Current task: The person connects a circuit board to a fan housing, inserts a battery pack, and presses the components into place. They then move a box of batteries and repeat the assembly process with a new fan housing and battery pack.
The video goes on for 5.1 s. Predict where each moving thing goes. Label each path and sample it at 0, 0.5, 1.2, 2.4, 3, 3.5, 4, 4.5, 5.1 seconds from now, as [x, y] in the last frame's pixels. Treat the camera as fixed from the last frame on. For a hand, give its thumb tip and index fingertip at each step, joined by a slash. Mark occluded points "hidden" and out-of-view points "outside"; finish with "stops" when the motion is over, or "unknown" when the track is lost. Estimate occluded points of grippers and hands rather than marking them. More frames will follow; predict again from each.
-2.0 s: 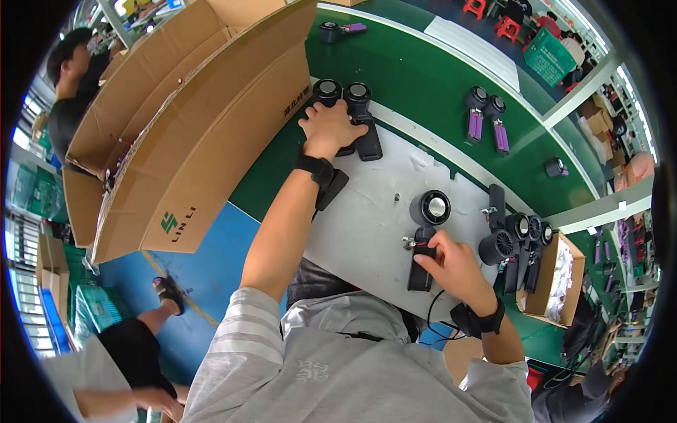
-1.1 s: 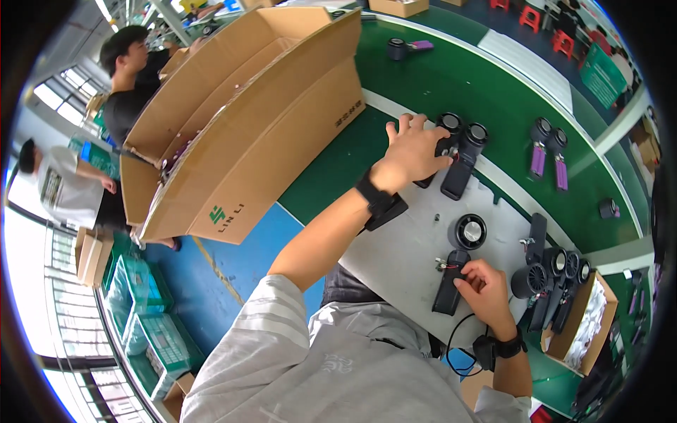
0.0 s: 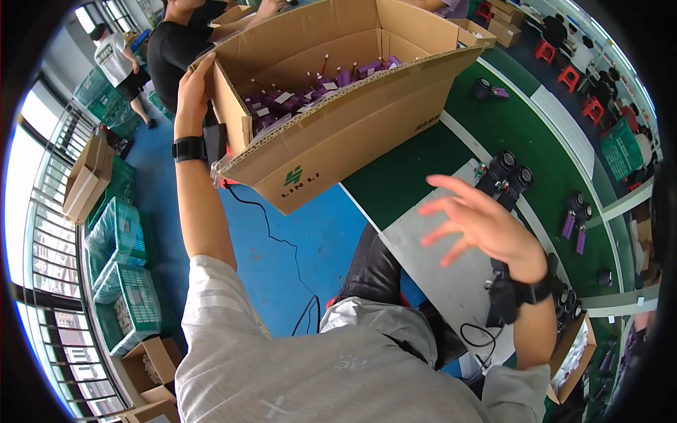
large cardboard box of batteries: [338, 106] [336, 103] [385, 157] [364, 144] [346, 114] [345, 113] [346, 116] [345, 116] [342, 123]
left hand: [209, 56]/[215, 56] [212, 50]/[221, 56] [288, 68]/[272, 56] [391, 170]/[363, 124] [315, 122]/[282, 94] [328, 170]/[258, 146] [327, 192]/[277, 178] [326, 189]/[281, 179] [340, 193]/[286, 185]
right hand: [447, 204]/[431, 182] [365, 127]/[325, 155] [390, 207]/[365, 204] [438, 175]/[411, 166] [373, 147]/[356, 145] [366, 164]/[359, 177] [332, 197]/[331, 156] [339, 194]/[327, 168] [365, 195]/[360, 166]

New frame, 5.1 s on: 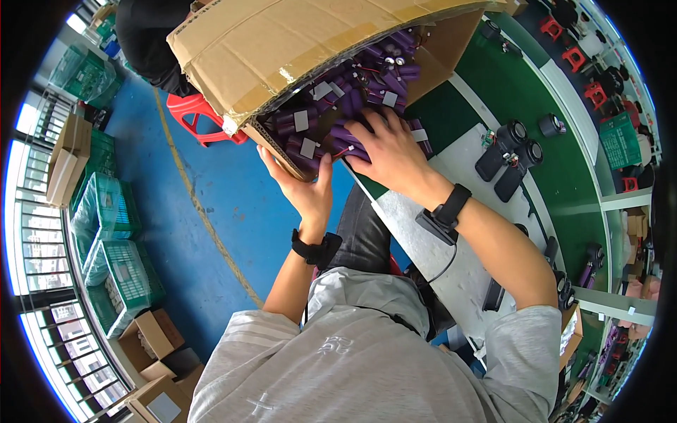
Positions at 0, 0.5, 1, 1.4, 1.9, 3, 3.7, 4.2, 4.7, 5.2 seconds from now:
large cardboard box of batteries: [328, 74] [326, 78] [321, 81] [323, 81] [324, 77] [340, 51] stops
black fan housing: [495, 291] [495, 291] [495, 291] [495, 291] [495, 291] [495, 291] [495, 291] [495, 291] [496, 267] [506, 258]
purple battery pack: hidden hidden hidden hidden [325, 146] [439, 119] [512, 172] [488, 154] [548, 265] [520, 293]
purple battery pack: hidden hidden hidden hidden hidden [317, 155] [403, 140] [410, 153] stops
left hand: [326, 155]/[263, 147] [315, 162]/[277, 154] [288, 175]/[266, 151] [290, 174]/[268, 153] [297, 171]/[268, 154] [323, 166]/[334, 172] [400, 163]/[387, 171] [420, 104]/[405, 86] [494, 260]/[513, 224] [503, 253]/[530, 229]
right hand: [354, 156]/[349, 124] [360, 157]/[361, 127] [312, 164]/[294, 123] [316, 168]/[298, 134] [328, 156]/[315, 132] [428, 106]/[425, 96] [511, 156]/[505, 146] [495, 128]/[479, 131] [552, 270]/[556, 245] [500, 294]/[512, 286]

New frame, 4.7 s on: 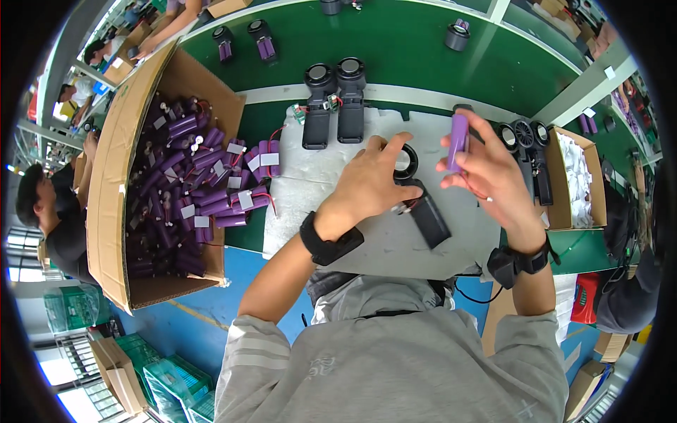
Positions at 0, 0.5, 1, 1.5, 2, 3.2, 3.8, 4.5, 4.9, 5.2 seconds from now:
black fan housing: [417, 196] [416, 180] [421, 161] [267, 107] [270, 119] stops
black fan housing: [340, 5] [340, 5] [340, 5] [340, 5] [387, 5] [439, 190] [425, 185] [423, 184] [427, 181] [435, 172]
purple battery pack: [458, 144] [460, 197] [455, 172] [280, 92] outside [418, 149] hidden hidden hidden hidden
left hand: [413, 188]/[402, 140] [415, 175]/[421, 125] [415, 138]/[406, 103] [423, 157]/[428, 148] [427, 162]/[426, 156] [322, 128]/[310, 115] [408, 216]/[400, 199] [413, 207]/[405, 196] [411, 201]/[403, 191] [415, 189]/[411, 177]
right hand: [460, 147]/[451, 115] [435, 220]/[441, 200] [431, 183]/[444, 171] [276, 108]/[274, 99] [372, 2]/outside [416, 145]/[433, 139] unknown

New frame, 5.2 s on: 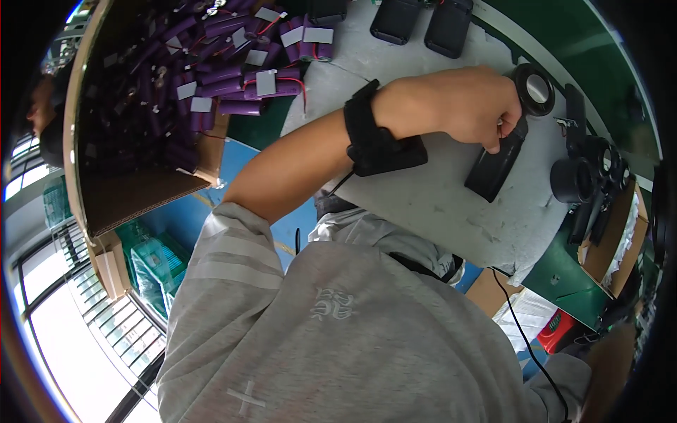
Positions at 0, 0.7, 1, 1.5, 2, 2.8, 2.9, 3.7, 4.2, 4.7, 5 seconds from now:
black fan housing: [510, 135] [509, 129] [511, 128] [506, 122] [506, 122] [506, 122] [506, 122] [504, 121] [502, 124] [505, 124] [510, 126]
purple battery pack: hidden [530, 144] [514, 143] [518, 139] [535, 163] [533, 185] [533, 187] [499, 176] [497, 174] [502, 170] [530, 168]
small green circuit board: hidden [474, 118] [462, 117] [455, 113] [466, 112] [476, 117] [476, 118] [481, 135] [480, 119] [487, 124] [495, 126]
left hand: [487, 145]/[487, 128] [483, 139]/[483, 129] [473, 140]/[477, 129] [462, 136]/[463, 118] [466, 138]/[473, 111] [473, 139]/[479, 114] [472, 140]/[478, 116] [470, 157]/[487, 133] [460, 121]/[479, 133] [485, 146]/[501, 126] [487, 147]/[511, 110]
right hand: outside [525, 163]/[526, 113] [516, 174]/[517, 113] [503, 162]/[531, 103] [551, 190]/[527, 141] [498, 167]/[527, 157] [500, 165]/[526, 158] [481, 154]/[498, 152] [483, 155]/[496, 152] [487, 154]/[496, 148] [500, 141]/[514, 130]

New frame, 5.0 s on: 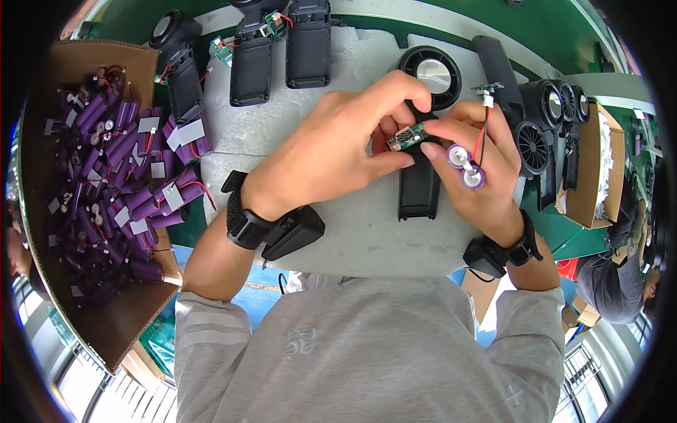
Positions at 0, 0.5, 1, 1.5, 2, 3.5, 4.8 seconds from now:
black fan housing: [423, 132] [420, 131] [417, 132] [416, 132] [414, 133] [418, 133] [432, 147]
purple battery pack: [465, 167] [454, 152] [453, 157] [449, 153] [450, 153] [508, 181] [469, 182]
small green circuit board: [407, 137] [404, 134] [414, 143] [411, 137] [409, 138] [424, 147] [427, 160]
left hand: [409, 162]/[420, 111] [397, 157]/[423, 114] [402, 166]/[420, 125] [398, 153]/[400, 128] [404, 152]/[405, 127] [401, 150]/[423, 140] [411, 167]/[427, 138]
right hand: [422, 148]/[431, 134] [417, 148]/[426, 126] [430, 152]/[432, 133] [423, 143]/[429, 125] [423, 145]/[431, 127] [457, 177]/[479, 141] [446, 168]/[461, 162]

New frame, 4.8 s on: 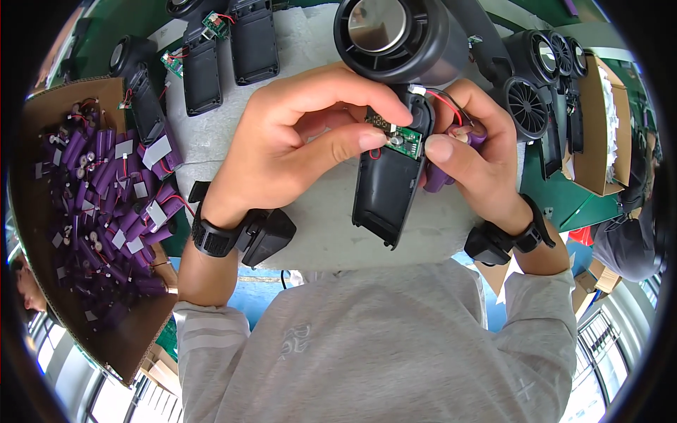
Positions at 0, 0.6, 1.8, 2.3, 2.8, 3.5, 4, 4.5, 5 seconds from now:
left hand: [379, 148]/[393, 112] [371, 141]/[402, 128] [375, 133]/[397, 121] [377, 132]/[403, 115] [378, 128]/[400, 112] [375, 130]/[402, 117] [376, 137]/[403, 124] stops
right hand: [421, 143]/[441, 134] [416, 140]/[437, 129] [409, 141]/[436, 132] [421, 128]/[423, 123] [416, 131]/[418, 123] [416, 137]/[412, 124] [420, 131]/[405, 112] [418, 140]/[401, 112] [412, 142]/[403, 113]

